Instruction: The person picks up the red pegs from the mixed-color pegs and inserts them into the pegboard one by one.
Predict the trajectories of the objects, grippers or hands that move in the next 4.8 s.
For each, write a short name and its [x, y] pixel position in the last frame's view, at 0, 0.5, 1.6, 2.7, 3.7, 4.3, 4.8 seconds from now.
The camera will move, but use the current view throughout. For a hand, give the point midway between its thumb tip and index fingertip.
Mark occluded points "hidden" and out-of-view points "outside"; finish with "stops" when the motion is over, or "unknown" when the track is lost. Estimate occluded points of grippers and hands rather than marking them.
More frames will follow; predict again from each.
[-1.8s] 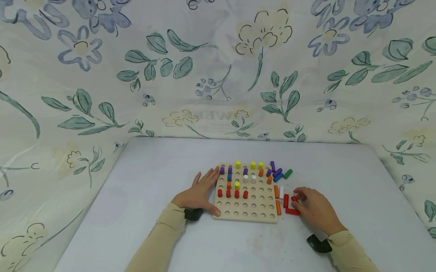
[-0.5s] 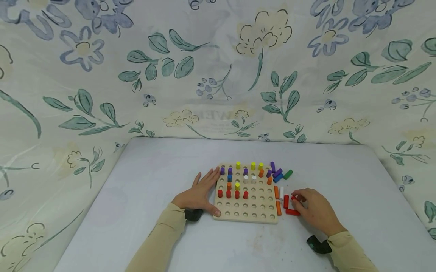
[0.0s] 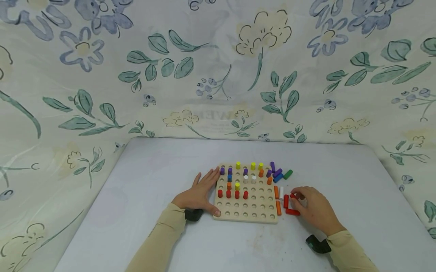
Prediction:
red wooden peg: [294, 196] [291, 195] [281, 191] [272, 192] [264, 193] [258, 195] [255, 195]
right hand: [279, 196] [277, 195] [267, 192] [258, 192] [251, 193] [246, 194] [243, 194]

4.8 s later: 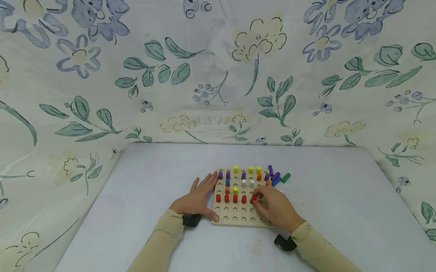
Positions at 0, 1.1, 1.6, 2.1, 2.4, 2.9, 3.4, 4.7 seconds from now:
right hand: [242, 198] [240, 199] [240, 198] [248, 195] [252, 191] [263, 189] [271, 191] [269, 202]

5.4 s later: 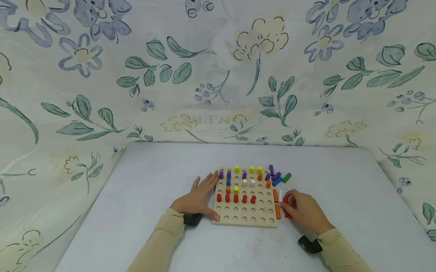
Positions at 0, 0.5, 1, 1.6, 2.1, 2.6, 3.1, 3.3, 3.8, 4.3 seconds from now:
red wooden peg: [285, 203] [286, 202] [286, 200] [285, 198] [284, 196] [281, 194] [279, 193] [278, 193] [275, 193] [270, 195]
right hand: [270, 201] [272, 200] [272, 198] [272, 197] [270, 196] [268, 194] [266, 193] [264, 193] [260, 194] [256, 194]

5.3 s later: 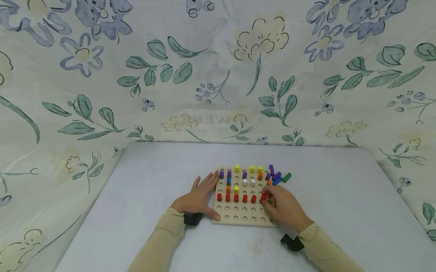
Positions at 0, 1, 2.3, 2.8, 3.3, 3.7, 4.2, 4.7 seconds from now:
right hand: [250, 197] [249, 199] [251, 198] [258, 194] [267, 192] [270, 196] [271, 202] [271, 207]

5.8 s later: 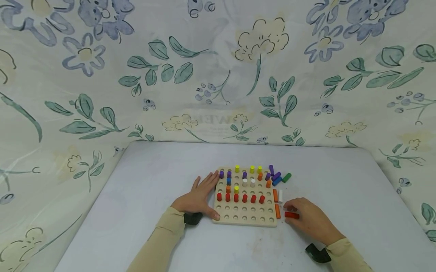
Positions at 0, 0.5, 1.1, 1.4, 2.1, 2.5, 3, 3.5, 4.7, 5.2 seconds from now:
red wooden peg: [292, 215] [292, 215] [293, 215] [292, 214] [289, 211] [287, 207] [283, 203] [280, 199] [276, 196] [273, 198]
right hand: [272, 213] [272, 215] [272, 215] [272, 214] [271, 209] [270, 207] [267, 202] [265, 199] [262, 196] [259, 198]

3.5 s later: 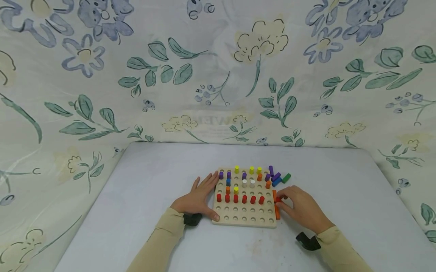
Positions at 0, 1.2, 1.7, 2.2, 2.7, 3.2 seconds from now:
red wooden peg: [279, 200] [275, 197] [272, 199] stops

